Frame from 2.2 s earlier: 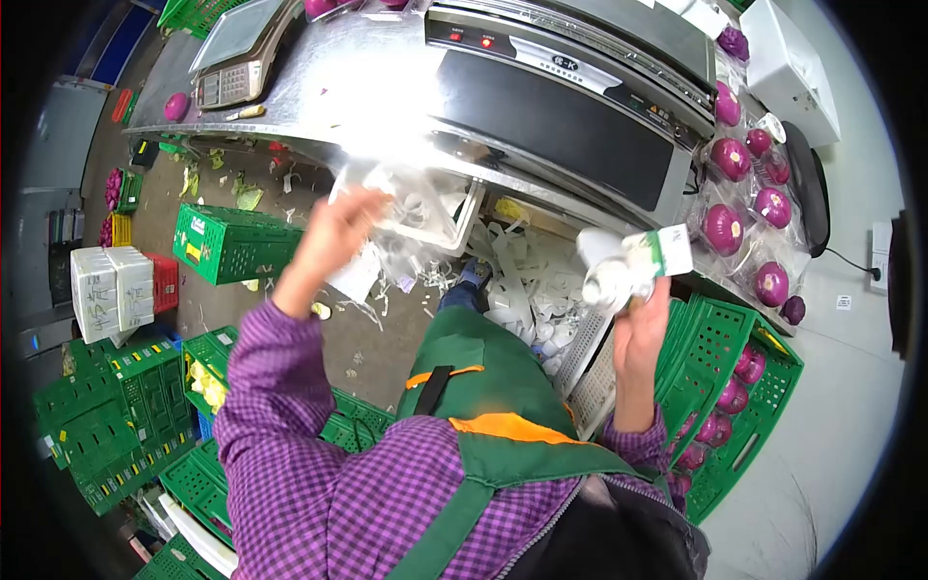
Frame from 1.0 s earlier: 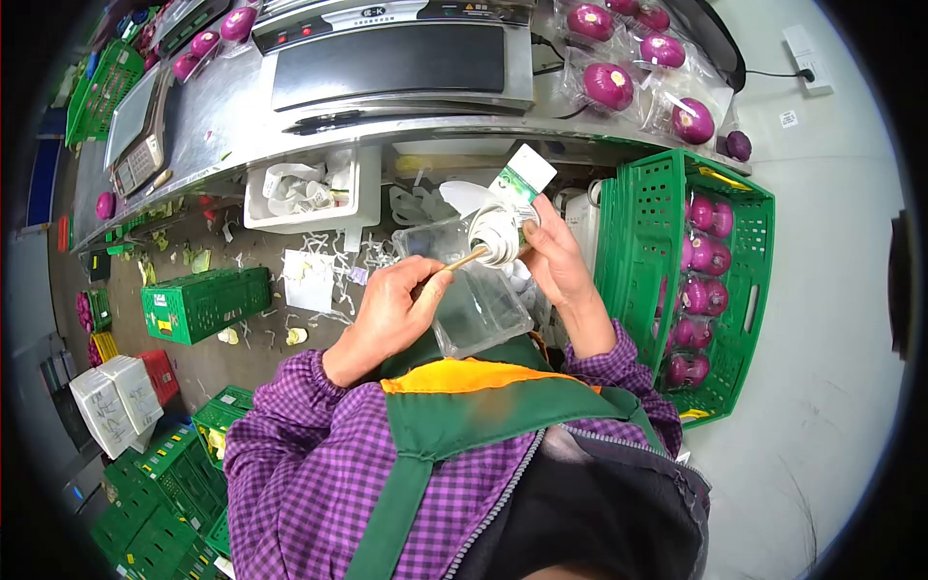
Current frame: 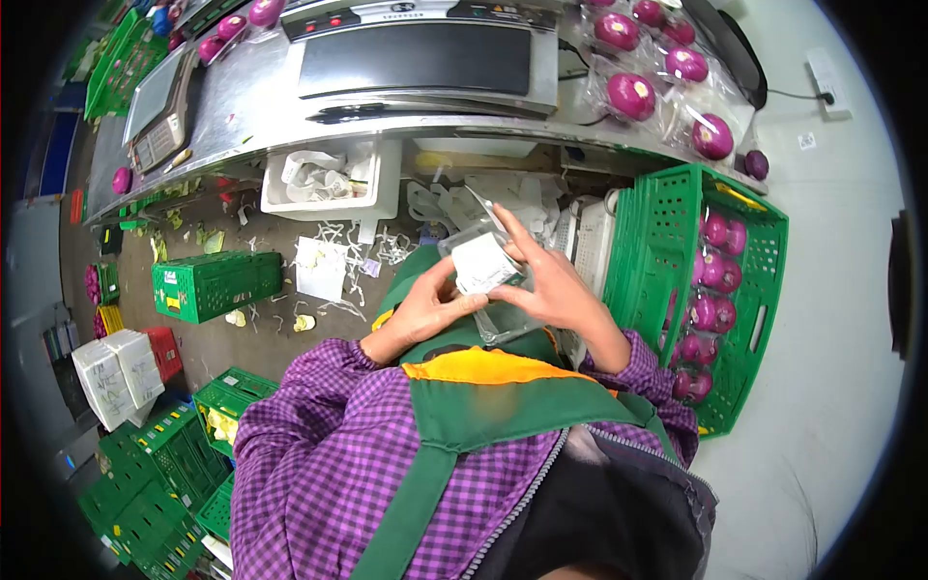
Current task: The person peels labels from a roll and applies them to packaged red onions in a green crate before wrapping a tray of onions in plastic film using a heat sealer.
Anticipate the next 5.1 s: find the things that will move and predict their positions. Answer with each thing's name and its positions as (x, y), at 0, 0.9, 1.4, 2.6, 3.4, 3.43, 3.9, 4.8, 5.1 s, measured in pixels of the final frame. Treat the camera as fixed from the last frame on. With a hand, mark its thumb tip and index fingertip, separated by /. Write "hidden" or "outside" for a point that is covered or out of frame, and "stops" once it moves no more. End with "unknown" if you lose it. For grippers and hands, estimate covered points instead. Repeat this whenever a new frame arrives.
roll of labels with white backing strip: (481, 264) (505, 238) (509, 258) (507, 253) (529, 275) (530, 273) (541, 253) (473, 224) (506, 178)
clear plastic container: (493, 290) (503, 245) (511, 264) (507, 255) (539, 260) (541, 256) hidden hidden hidden
green and white product label: (486, 209) (576, 180) (564, 194) hidden hidden hidden (548, 276) (515, 205) (580, 165)
left hand: (480, 297)/(478, 252) (482, 261)/(477, 236) (483, 279)/(484, 249) (488, 277)/(505, 254) (532, 271)/(531, 248) (534, 266)/(534, 244) (527, 243)/(525, 224) (380, 170)/(385, 168) (479, 240)/(499, 225)
right hand: (499, 288)/(507, 201) (558, 245)/(581, 185) (544, 239)/(564, 198) (524, 282)/(556, 230) (514, 316)/(535, 298) (513, 316)/(534, 298) (526, 296)/(543, 282) (483, 245)/(514, 218) (524, 203)/(574, 182)

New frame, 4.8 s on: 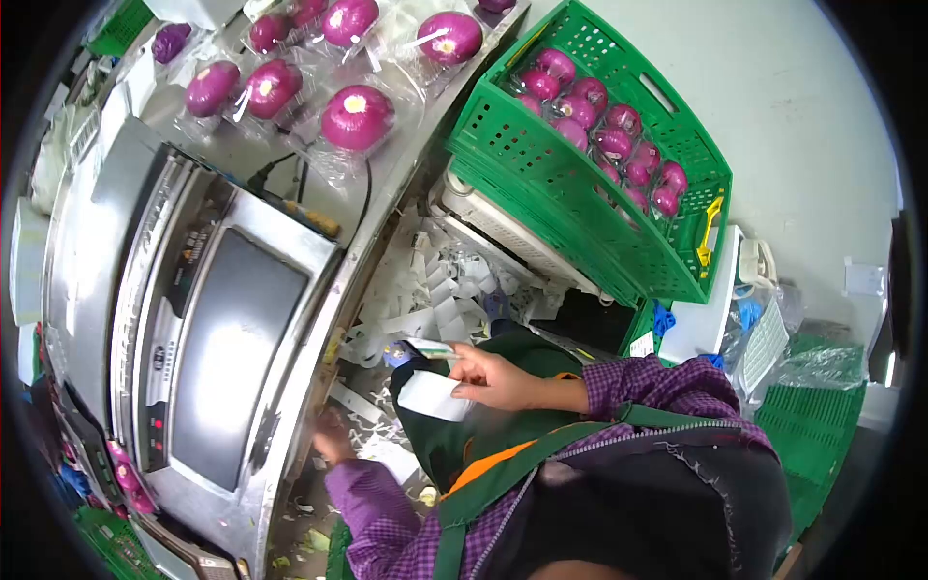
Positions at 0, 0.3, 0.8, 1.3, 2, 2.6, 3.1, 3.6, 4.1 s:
roll of labels with white backing strip: (432, 394) (410, 380) (551, 261) (599, 244) (577, 202) (552, 232) (575, 252) (572, 249) (557, 223)
green and white product label: (432, 348) (428, 315) (604, 154) (566, 117) (589, 165) (582, 145) (530, 107) (512, 116) (510, 119)
left hand: (322, 411)/(322, 402) (460, 417)/(451, 386) (565, 282)/(551, 264) (612, 264)/(604, 250) (609, 227)/(591, 197) (587, 251)/(575, 242) (583, 264)/(575, 251) (581, 259)/(572, 247) (583, 234)/(564, 224)
right hand: (458, 393)/(442, 344) (454, 391)/(452, 315) (622, 163)/(610, 146) (581, 123)/(569, 109) (592, 175)/(575, 168) (607, 142)/(604, 140) (542, 104)/(540, 102) (525, 111)/(518, 97) (587, 140)/(564, 112)

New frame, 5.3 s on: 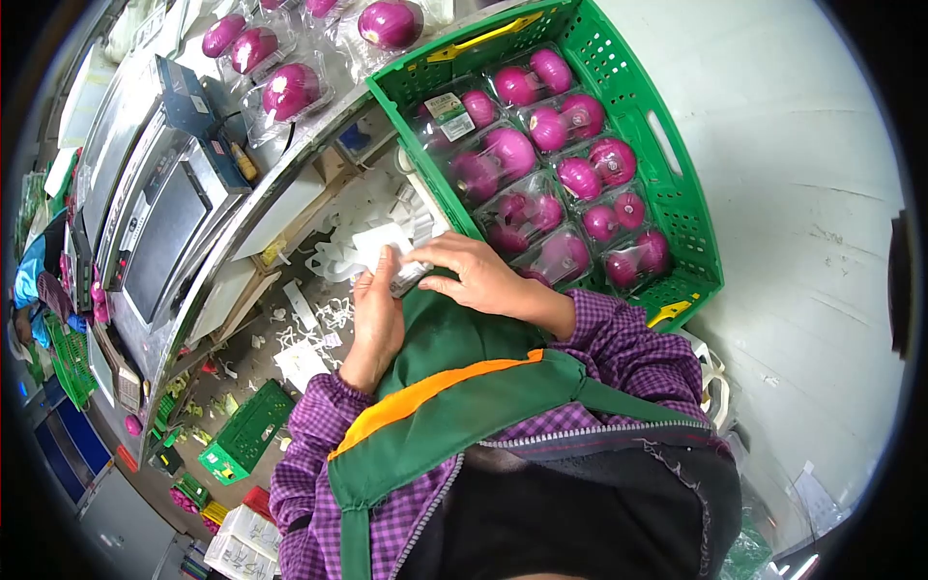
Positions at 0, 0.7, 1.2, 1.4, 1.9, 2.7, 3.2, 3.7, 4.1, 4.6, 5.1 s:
roll of labels with white backing strip: (389, 254) (403, 317) (396, 315) (385, 290) (389, 289) (393, 285) (403, 297) (374, 293) (373, 291) (366, 264) (322, 198)
left hand: (380, 251)/(394, 248) (372, 301)/(405, 302) (395, 309)/(412, 306) (378, 278)/(399, 268) (384, 275)/(405, 268) (377, 269)/(394, 262) (394, 283)/(414, 281) (362, 275)/(385, 267) (366, 280)/(387, 273) (382, 277)/(344, 238) (304, 191)/(308, 189)
right hand: (424, 282)/(413, 259) (493, 151)/(495, 136) (496, 175)/(483, 142) (442, 286)/(415, 247) (426, 312)/(413, 300) (437, 293)/(423, 274) (494, 210)/(491, 199) (424, 314)/(399, 292) (414, 320)/(399, 310) (382, 257)/(377, 252) (467, 204)/(465, 182)

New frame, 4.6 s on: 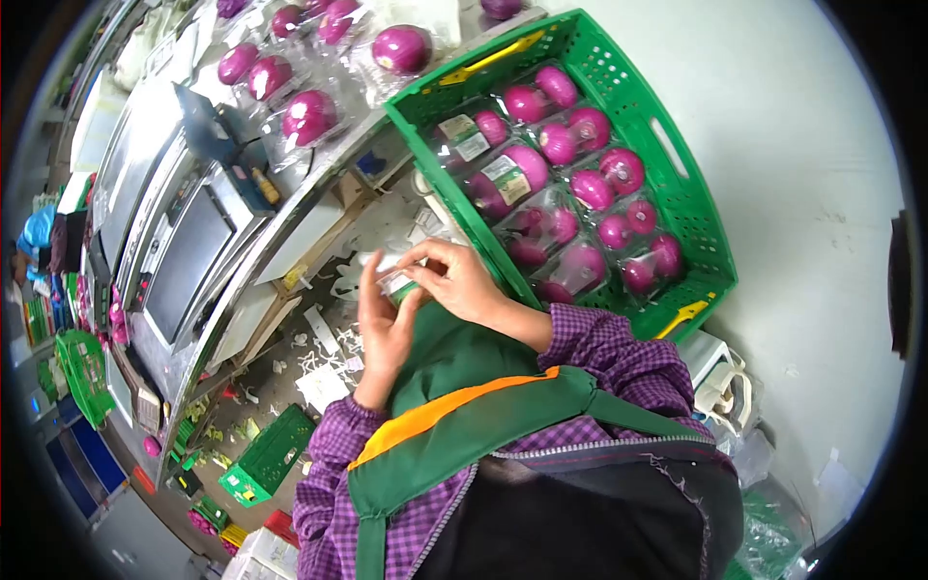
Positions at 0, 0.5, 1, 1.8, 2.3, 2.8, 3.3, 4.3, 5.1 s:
roll of labels with white backing strip: (394, 278) (346, 220) (337, 206) (339, 208) (323, 248) (330, 276) (371, 303) (375, 305) (383, 276)
left hand: (411, 290)/(372, 255) (328, 213)/(332, 211) (301, 190)/(312, 189) (306, 198)/(312, 194) (301, 273)/(305, 256) (327, 316)/(283, 305) (351, 339)/(329, 321) (377, 334)/(380, 325) (398, 343)/(398, 329)
right hand: (410, 272)/(405, 267) (488, 219)/(485, 197) (526, 239)/(527, 225) (488, 212)/(480, 202) (361, 245)/(351, 253) (371, 263)/(370, 265) (394, 293)/(393, 290) (376, 272)/(378, 272) (383, 232)/(385, 230)

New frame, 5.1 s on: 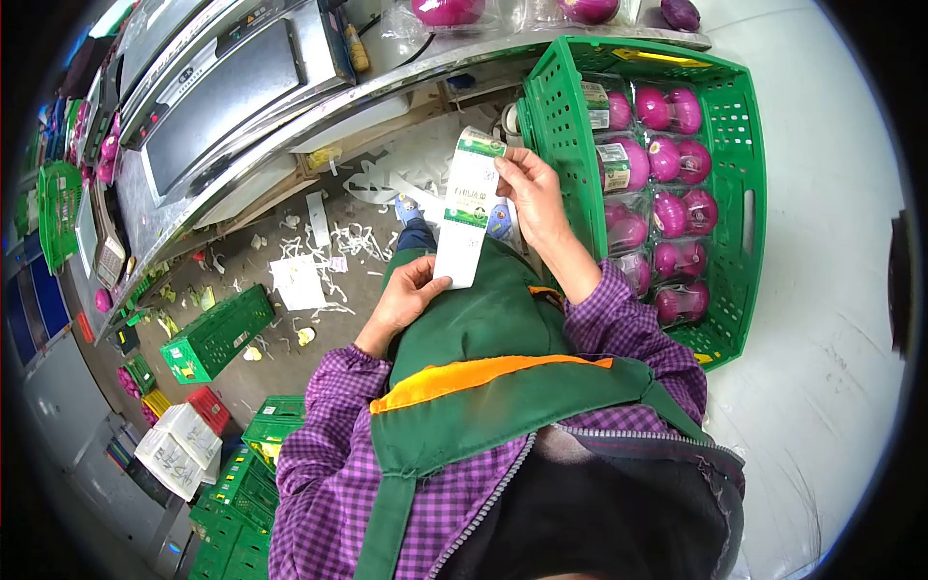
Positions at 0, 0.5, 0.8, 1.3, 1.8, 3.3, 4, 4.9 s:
roll of labels with white backing strip: (468, 206) (473, 196) (482, 170) (467, 161) (462, 184) (556, 271) (572, 251) (408, 279)
left hand: (449, 281)/(453, 266) (437, 287)/(440, 277) (430, 289)/(434, 282) (424, 230)/(423, 210) (448, 169)/(458, 184) (549, 294)/(571, 244) (574, 259)/(591, 234) (403, 251)/(408, 245)
right hand: (497, 162)/(496, 160) (511, 140)/(510, 137) (526, 114)/(523, 112) (484, 146)/(481, 142) (480, 215)/(472, 183) (624, 209)/(628, 198) (591, 221)/(596, 218) (660, 161)/(636, 163)

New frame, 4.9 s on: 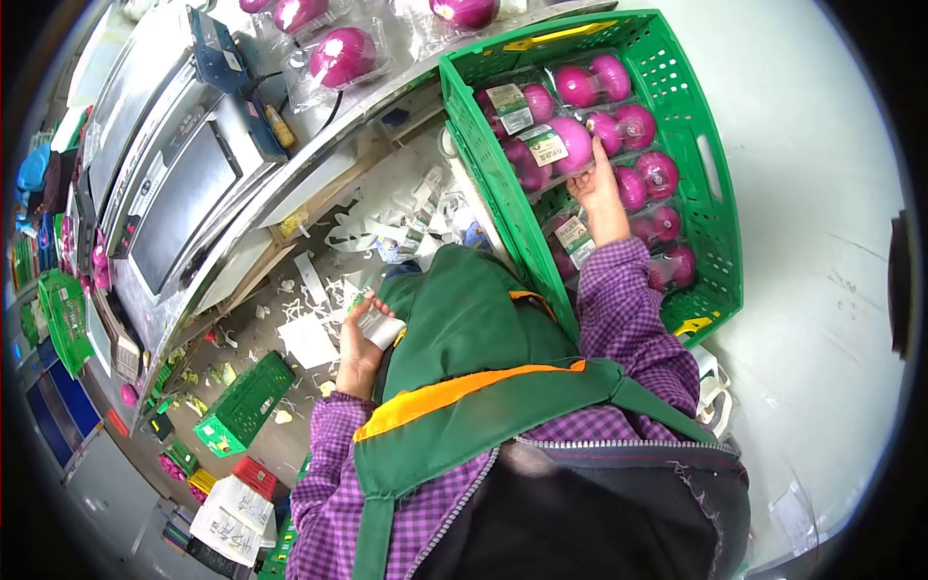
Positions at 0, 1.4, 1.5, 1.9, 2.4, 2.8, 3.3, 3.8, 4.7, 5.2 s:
roll of labels with white backing strip: (378, 323) (517, 232) (505, 217) (512, 236) (451, 257) (457, 259) (457, 254) (499, 259) (481, 235) (497, 255)
green and white product label: (544, 145) (637, 229) (614, 258) (589, 306) (594, 176) (545, 158) (554, 160) stops
clear pack of two red onions: (548, 152) (622, 209) (606, 234) (591, 278) (582, 183) (536, 161) (545, 161) stops
left hand: (367, 299)/(371, 292) (535, 242)/(536, 210) (521, 229)/(534, 208) (547, 238)/(549, 218) (449, 222)/(473, 224) (454, 227)/(477, 231) (454, 224)/(472, 226) (505, 253)/(512, 237) (461, 204)/(480, 206) (486, 228)/(507, 231)
right hand: (597, 138)/(576, 147) (660, 257)/(628, 213) (667, 294)/(618, 231) (645, 243)/(593, 221) (634, 172)/(598, 160) (586, 163)/(560, 155) (643, 279)/(637, 279) (606, 270)/(598, 273) (499, 265)/(499, 223) (515, 287)/(513, 274)

